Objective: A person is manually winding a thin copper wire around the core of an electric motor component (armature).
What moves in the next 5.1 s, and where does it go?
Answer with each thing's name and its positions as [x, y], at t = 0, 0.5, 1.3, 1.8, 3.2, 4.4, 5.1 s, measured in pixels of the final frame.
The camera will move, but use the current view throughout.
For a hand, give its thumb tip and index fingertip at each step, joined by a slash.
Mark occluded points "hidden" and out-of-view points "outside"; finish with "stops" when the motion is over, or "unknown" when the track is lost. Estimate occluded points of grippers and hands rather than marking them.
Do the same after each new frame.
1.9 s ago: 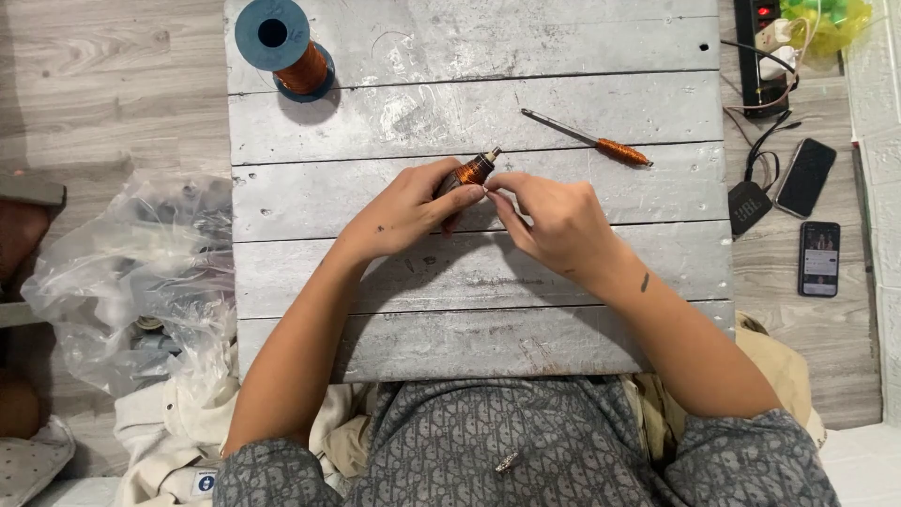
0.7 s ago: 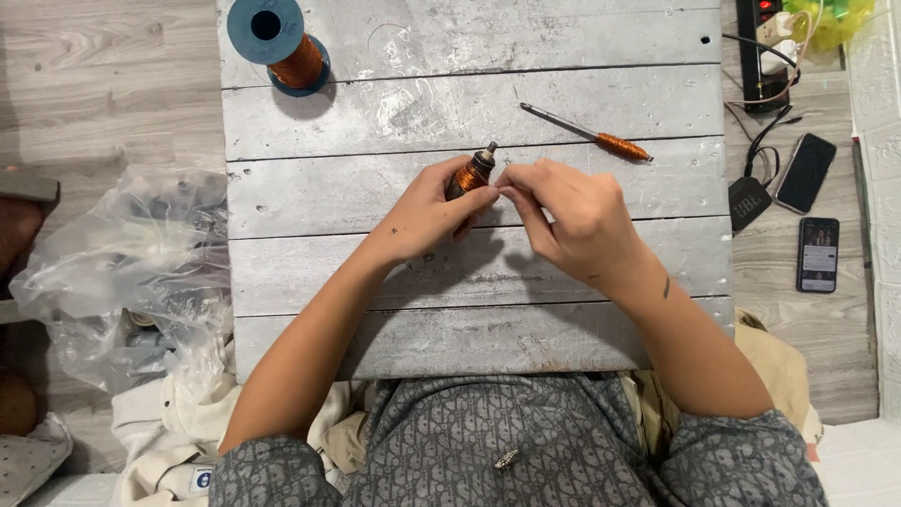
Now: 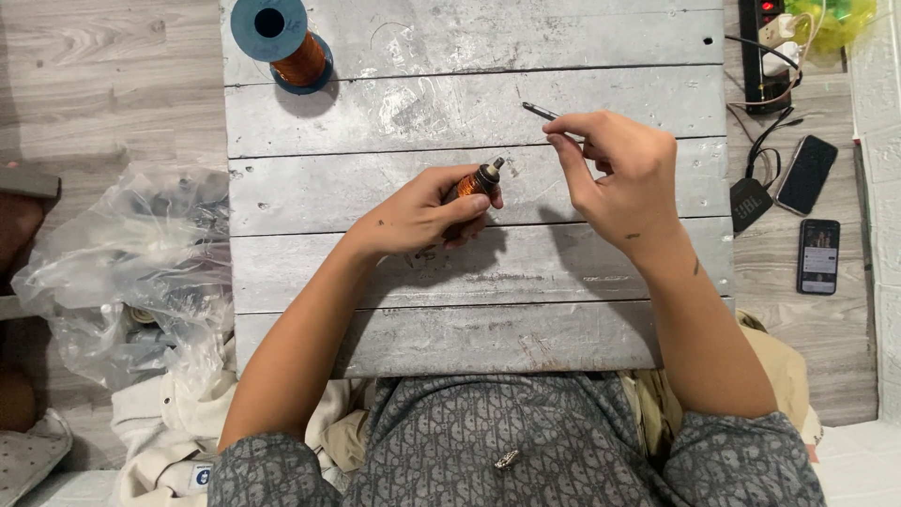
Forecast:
motor armature with copper windings: [467, 194] [447, 188] [458, 195] [458, 189] [475, 254] [459, 257] [422, 192]
left hand: [493, 199]/[495, 216] [470, 169]/[472, 185] [488, 195]/[490, 204] [498, 183]/[483, 210] [497, 269]/[487, 273] [473, 280]/[464, 281] [451, 221]/[440, 230]
right hand: [554, 128]/[547, 130] [561, 160]/[556, 135] [507, 181]/[494, 183] [505, 179]/[493, 182] [489, 205]/[491, 208] [479, 203]/[483, 204] [475, 214]/[460, 215]

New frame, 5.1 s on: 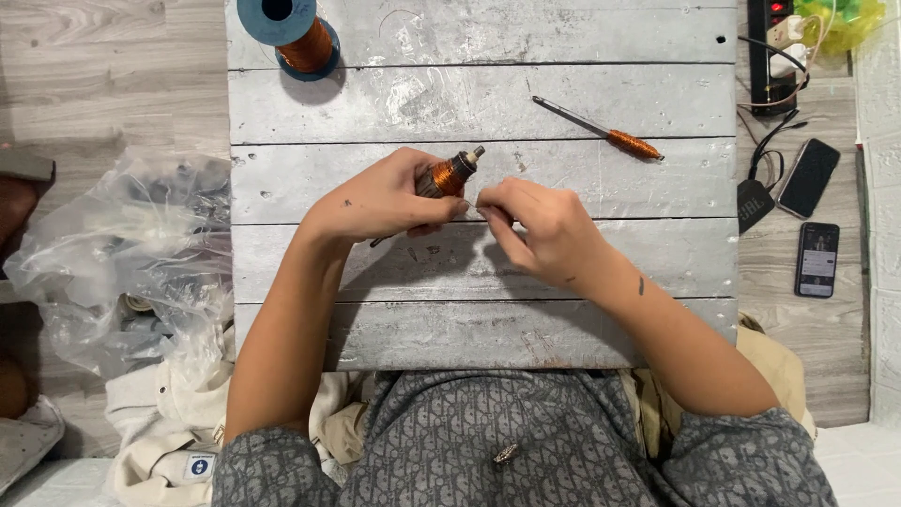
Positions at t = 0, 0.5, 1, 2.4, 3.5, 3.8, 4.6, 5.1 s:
motor armature with copper windings: [434, 183] [453, 231] [461, 211] [469, 225] [455, 217] [462, 237] [461, 197] [462, 200]
left hand: [462, 214]/[451, 222] [466, 261]/[458, 266] [483, 238]/[466, 247] [478, 251]/[465, 257] [466, 247]/[470, 212] [463, 264]/[470, 230] [491, 225]/[485, 214] [481, 170]/[506, 192]
right hand: [487, 207]/[472, 208] [484, 207]/[485, 211] [485, 202]/[486, 207] [487, 209]/[486, 206] [496, 216]/[496, 221] [491, 209]/[493, 212] [489, 193]/[497, 202] [511, 181]/[505, 194]

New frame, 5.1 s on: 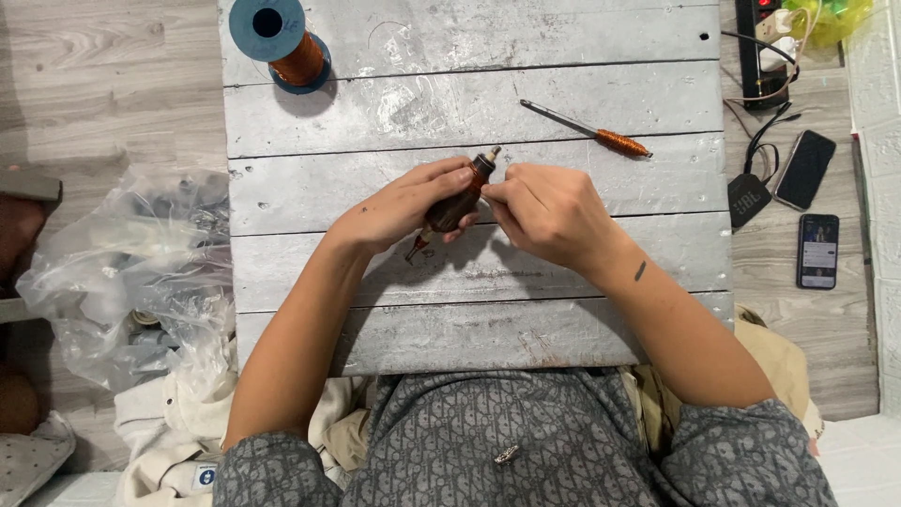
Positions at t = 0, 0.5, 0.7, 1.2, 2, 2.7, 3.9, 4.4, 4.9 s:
motor armature with copper windings: [453, 203] [445, 164] [461, 165] [473, 171] [484, 157] [485, 153] [498, 175] [501, 167] [504, 168]
left hand: [470, 172]/[497, 193] [436, 132]/[465, 127] [450, 148]/[476, 129] [459, 165]/[482, 138] [476, 153]/[488, 122] [477, 156]/[482, 123] [494, 178]/[503, 144] [496, 165]/[505, 126] [476, 152]/[507, 121]
right hand: [499, 182]/[495, 196] [486, 171]/[476, 159] [494, 168]/[486, 173] [478, 185]/[465, 194] [474, 178]/[482, 148] [475, 174]/[489, 135] [484, 199]/[486, 173] [480, 181]/[495, 151] [479, 184]/[494, 149]

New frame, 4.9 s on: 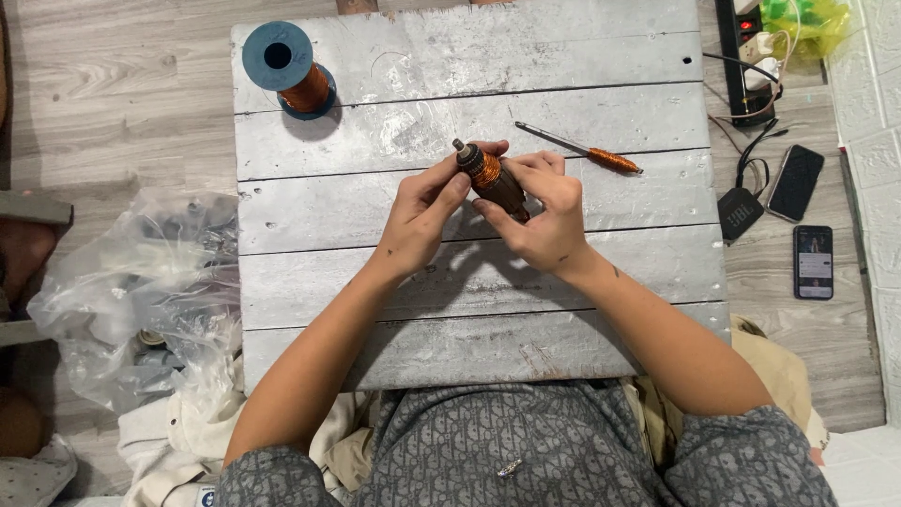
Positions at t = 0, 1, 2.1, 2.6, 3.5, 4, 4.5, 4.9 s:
motor armature with copper windings: [498, 186] [523, 151] [461, 190] [456, 196] [433, 202] [427, 183] [428, 190] [454, 191]
left hand: [470, 172]/[499, 142] [342, 133]/[352, 76] [478, 180]/[484, 179] [473, 181]/[485, 186] [460, 211]/[443, 211] [450, 194]/[428, 187] [442, 205]/[437, 181] [465, 206]/[457, 181]
right hand: [475, 201]/[488, 169] [543, 145]/[493, 157] [491, 194]/[496, 193] [501, 163]/[504, 173] [791, 12]/[793, 12] outside [857, 54]/[867, 45] [603, 177]/[614, 57]

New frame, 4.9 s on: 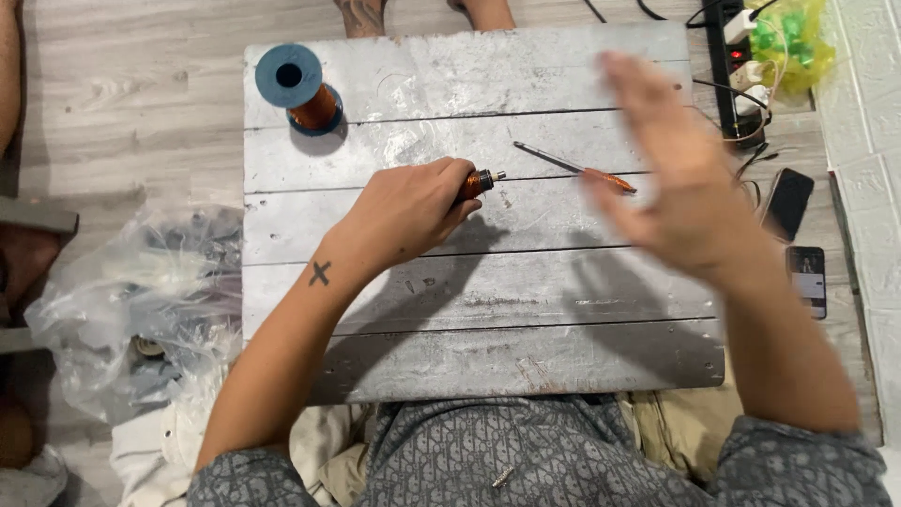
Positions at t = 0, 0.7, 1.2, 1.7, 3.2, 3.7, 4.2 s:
motor armature with copper windings: [460, 190] [464, 201] [486, 257] [470, 213] [466, 231] [465, 247] [444, 220]
left hand: [470, 204]/[463, 181] [486, 215]/[478, 191] [497, 274]/[497, 229] [485, 230]/[473, 201] [479, 247]/[466, 211] [476, 269]/[465, 236] [460, 234]/[443, 206]
right hand: [600, 176]/[611, 65] [507, 232]/[492, 252] [507, 226]/[508, 229] [490, 226]/[497, 228] [495, 256]/[492, 259] [488, 238]/[497, 243] [488, 248]/[489, 248]

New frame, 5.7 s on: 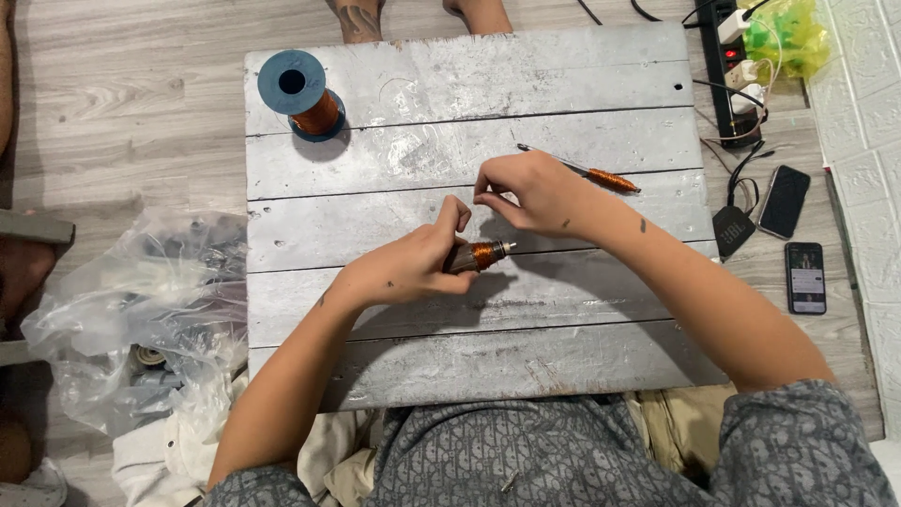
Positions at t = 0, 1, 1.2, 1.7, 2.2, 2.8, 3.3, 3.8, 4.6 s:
motor armature with copper windings: [463, 258] [457, 265] [459, 259] [440, 218] [452, 236] [445, 219] [444, 224] [464, 229] [472, 213]
left hand: [474, 270]/[466, 236] [465, 281]/[459, 244] [464, 274]/[458, 239] [452, 231]/[437, 193] [467, 251]/[469, 213] [467, 223]/[475, 224] [448, 198]/[475, 199] [465, 212]/[489, 203] [474, 209]/[493, 191]
right hand: [479, 198]/[483, 199] [481, 229]/[479, 227] [471, 217]/[483, 214] [481, 240]/[483, 241] [498, 239]/[495, 240] [502, 220]/[500, 223] [481, 236]/[466, 226] [473, 242]/[453, 250] [470, 236]/[473, 229]

